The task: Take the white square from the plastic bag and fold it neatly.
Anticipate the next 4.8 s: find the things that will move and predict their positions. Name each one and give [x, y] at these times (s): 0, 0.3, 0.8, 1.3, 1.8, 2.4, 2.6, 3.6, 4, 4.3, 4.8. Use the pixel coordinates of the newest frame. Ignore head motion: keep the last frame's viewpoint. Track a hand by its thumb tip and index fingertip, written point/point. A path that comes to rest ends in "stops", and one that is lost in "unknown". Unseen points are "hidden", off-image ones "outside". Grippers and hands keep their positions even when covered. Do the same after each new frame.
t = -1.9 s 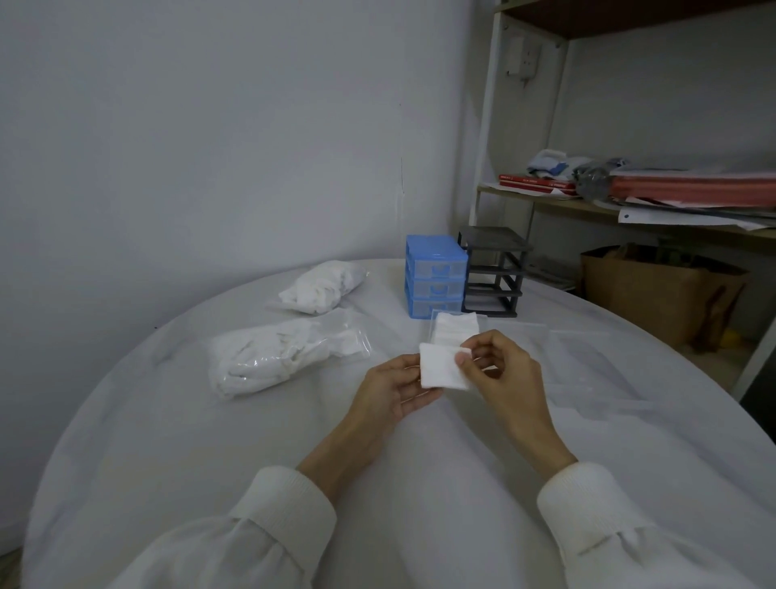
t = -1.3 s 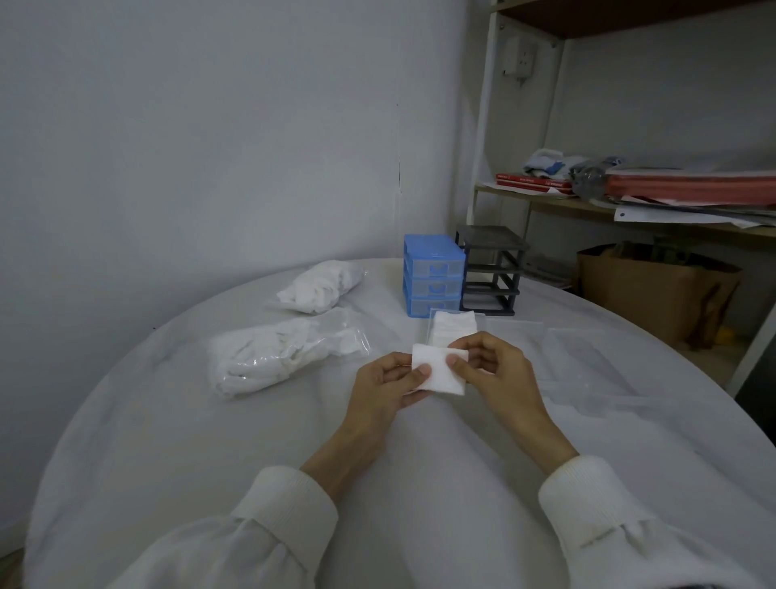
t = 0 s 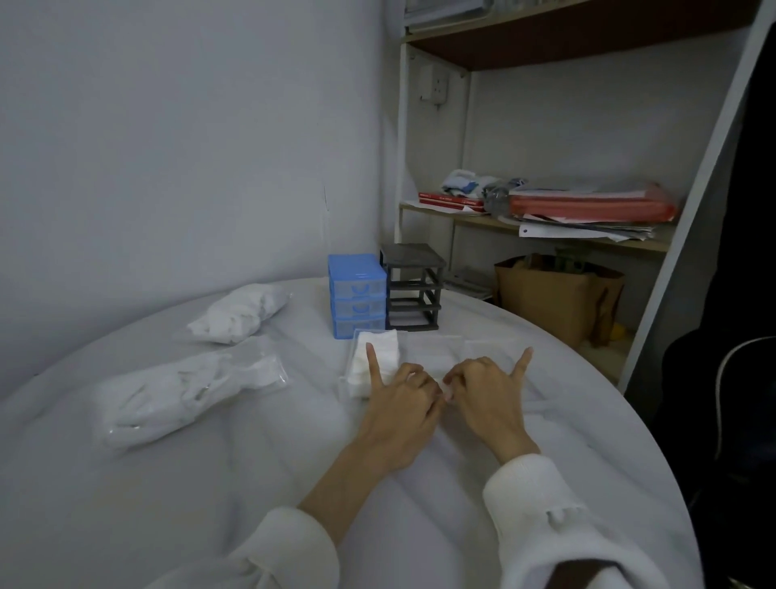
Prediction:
clear plastic bag of white squares: [184, 393] [184, 393] [184, 393] [256, 367] [294, 389] [294, 398] [295, 402] [302, 400] [291, 388] [291, 409] [284, 405]
crumpled bunch of white squares: hidden hidden hidden hidden hidden hidden hidden [335, 404] [330, 387] [329, 410] [340, 410]
left hand: [446, 393]/[442, 388] [388, 363]/[397, 351] [241, 408]/[212, 337] [261, 384]/[250, 330] [314, 412]/[313, 358] [273, 424]/[289, 368] [281, 415]/[293, 375] [296, 413]/[296, 358] [292, 407]/[284, 349] [301, 419]/[314, 358] [276, 415]/[304, 364]
right hand: [454, 371]/[445, 380] [429, 366]/[411, 357] [365, 401]/[336, 380] [356, 395]/[337, 375] [373, 376]/[359, 367] [329, 418]/[333, 365] [324, 424]/[330, 366] [351, 407]/[333, 401] [346, 406]/[329, 369] [316, 416]/[316, 385] [345, 393]/[337, 393]

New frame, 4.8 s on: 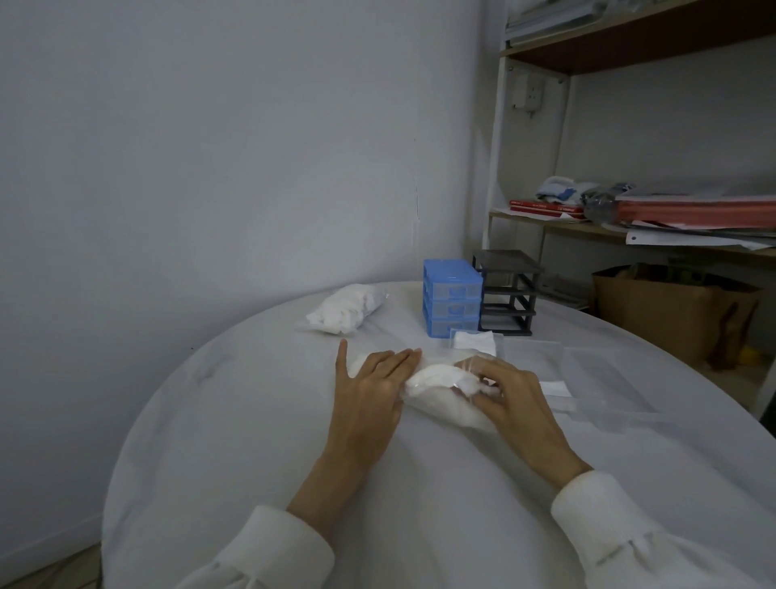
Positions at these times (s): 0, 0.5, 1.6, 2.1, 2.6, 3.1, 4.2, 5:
clear plastic bag of white squares: [406, 384] [365, 387] [324, 381] stops
crumpled bunch of white squares: [451, 395] [479, 396] [497, 460] stops
folded white square pad: hidden hidden [456, 385] [454, 385] [445, 367] [447, 374] [455, 368] [464, 375]
loose white squares: hidden hidden hidden [494, 372] [486, 378] [512, 404] stops
left hand: [390, 396]/[415, 354] [388, 416]/[397, 335] [450, 388]/[438, 377] [431, 370]/[423, 376] [439, 362]/[428, 343] [443, 370]/[448, 359] [444, 383]/[452, 373] [450, 367]/[463, 370]
right hand: [455, 381]/[449, 380] [474, 373]/[467, 356] [471, 380]/[470, 377] [480, 379]/[485, 385] [496, 362]/[506, 390] [511, 363]/[492, 372] [489, 358]/[483, 361] [473, 369]/[468, 362]

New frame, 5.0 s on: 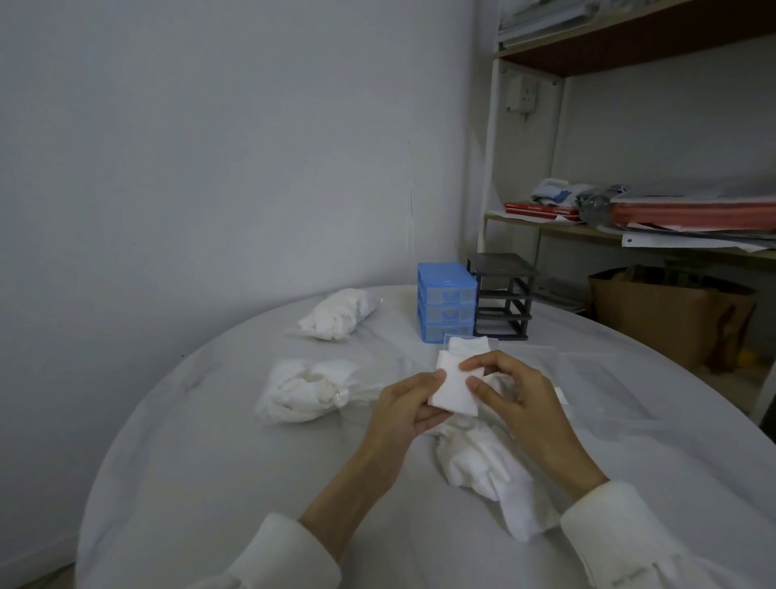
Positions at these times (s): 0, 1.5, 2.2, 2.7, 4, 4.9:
folded white square pad: [457, 384] [461, 398] [421, 386] [419, 389] [453, 399] [437, 400]
left hand: [443, 375]/[456, 378] [449, 376]/[465, 369] [406, 382]/[428, 374] [424, 394]/[429, 371] [430, 370]/[459, 373] [424, 389]/[427, 391]
right hand: [466, 377]/[460, 370] [454, 391]/[471, 356] [473, 395]/[467, 392] [471, 409]/[461, 407] [456, 382]/[466, 357] [505, 385]/[503, 376]

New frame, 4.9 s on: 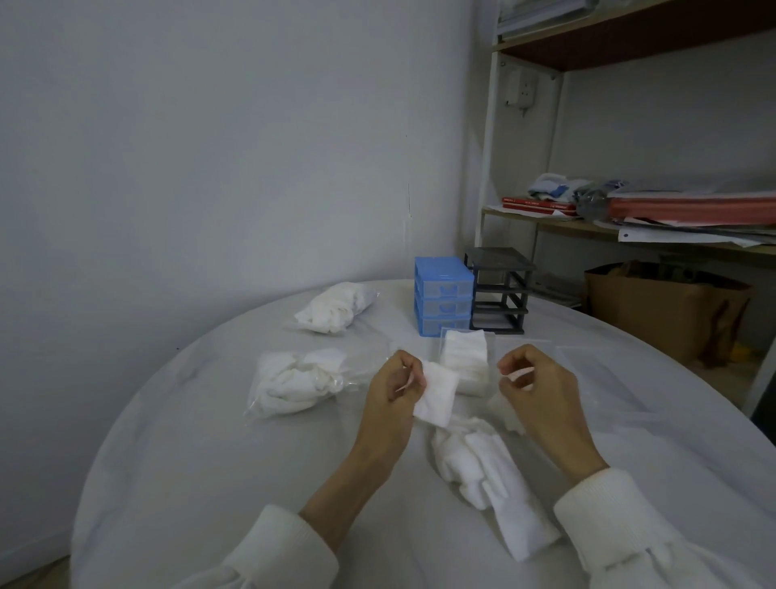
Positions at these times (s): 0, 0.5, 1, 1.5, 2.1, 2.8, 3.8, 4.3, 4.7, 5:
folded white square pad: [434, 392] [433, 390] [419, 382] [448, 388] [460, 401] [456, 393] [470, 413] [462, 397] [463, 385] [478, 361]
loose white squares: [506, 410] [512, 405] [494, 383] [461, 388] [461, 394] [476, 372] hidden hidden hidden hidden
left hand: [420, 381]/[424, 383] [430, 386]/[448, 367] [409, 388]/[428, 354] [424, 381]/[452, 371] [447, 414]/[472, 391] [438, 408]/[464, 376] [460, 398]/[476, 355] [443, 403]/[452, 356] [450, 381]/[455, 350] [478, 363]/[467, 330]
right hand: [501, 378]/[499, 368] [521, 395]/[513, 372] [504, 372]/[511, 354] [470, 369]/[471, 358] [465, 377]/[465, 369] [487, 354]/[500, 347] [454, 392]/[468, 352] [465, 369]/[461, 364] [458, 375]/[454, 361] [488, 360]/[498, 353]

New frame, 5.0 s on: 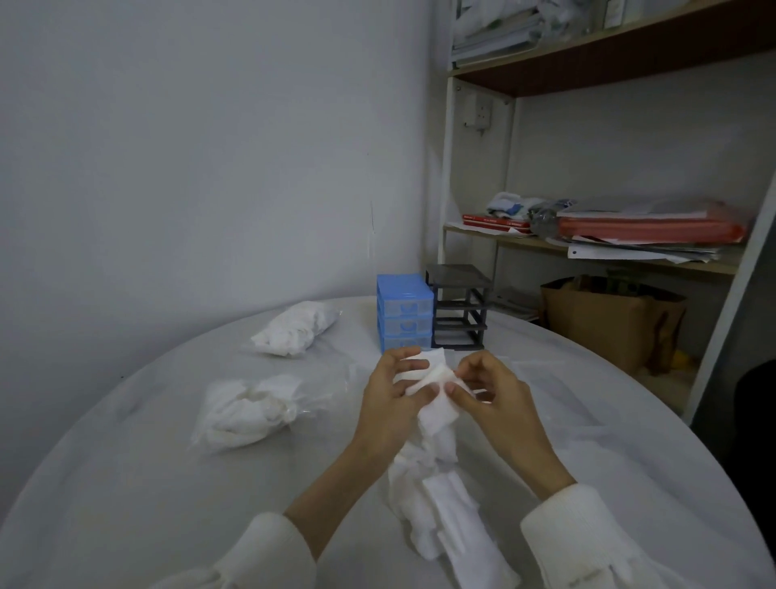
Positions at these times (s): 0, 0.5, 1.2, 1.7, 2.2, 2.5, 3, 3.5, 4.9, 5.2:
crumpled bunch of white squares: [439, 515] [439, 515] [439, 515] [439, 515] [439, 515] [439, 515] [447, 536] [418, 463] [416, 474] [416, 474]
folded white square pad: [433, 384] [504, 367] [499, 396] [495, 403] [503, 405] stops
loose white squares: hidden hidden hidden hidden hidden hidden hidden hidden [443, 410] [450, 391]
left hand: [435, 384]/[424, 350] [467, 380]/[484, 353] [483, 397]/[496, 379] [487, 402]/[503, 389] [452, 390]/[476, 377] [416, 415]/[446, 410] [410, 531]/[429, 485] [397, 430]/[389, 429] [373, 376]/[379, 369] [378, 382]/[374, 377]
right hand: [444, 381]/[454, 374] [520, 361]/[528, 363] [512, 380]/[511, 374] [508, 384]/[494, 375] [488, 385]/[476, 377] [459, 409]/[441, 409] [443, 555]/[428, 488] [421, 439]/[415, 415] [431, 395]/[437, 379] [447, 379]/[456, 358]

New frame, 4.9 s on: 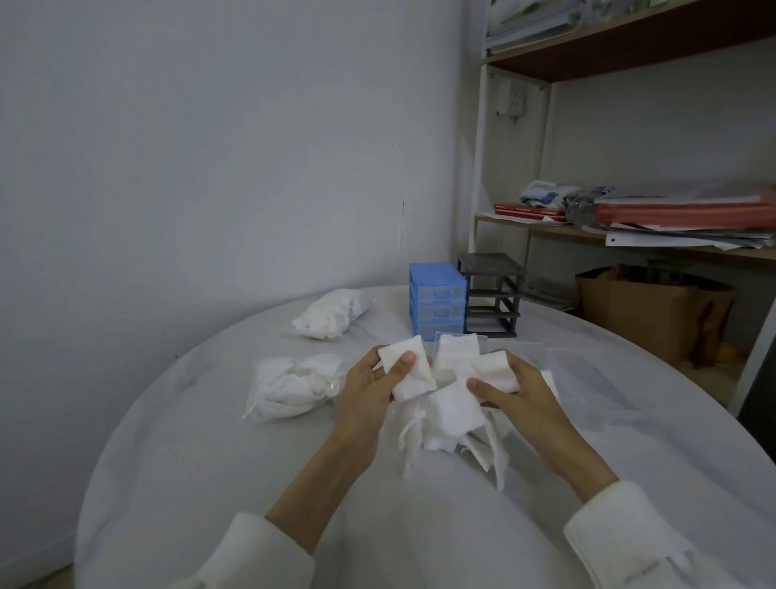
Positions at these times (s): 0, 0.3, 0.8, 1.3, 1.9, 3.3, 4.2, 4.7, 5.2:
folded white square pad: [407, 368] [409, 374] [417, 387] [422, 382] [432, 385] [450, 384] [434, 383] [456, 382] [459, 381]
loose white squares: [478, 389] [485, 371] [484, 378] [481, 377] [483, 378] [490, 383] [488, 367] hidden hidden
left hand: [412, 354]/[416, 348] [416, 360]/[411, 357] [429, 385]/[425, 376] [432, 387]/[428, 378] [437, 391]/[436, 380] [443, 390]/[448, 376] [434, 388]/[445, 376] [449, 399]/[450, 359] [452, 392]/[456, 358]
right hand: [466, 374]/[472, 359] [482, 360]/[491, 340] [487, 381]/[479, 371] [483, 381]/[485, 382] [455, 376]/[478, 377] [458, 376]/[492, 387] [486, 356]/[478, 347] [448, 378]/[463, 364] [449, 375]/[470, 362]

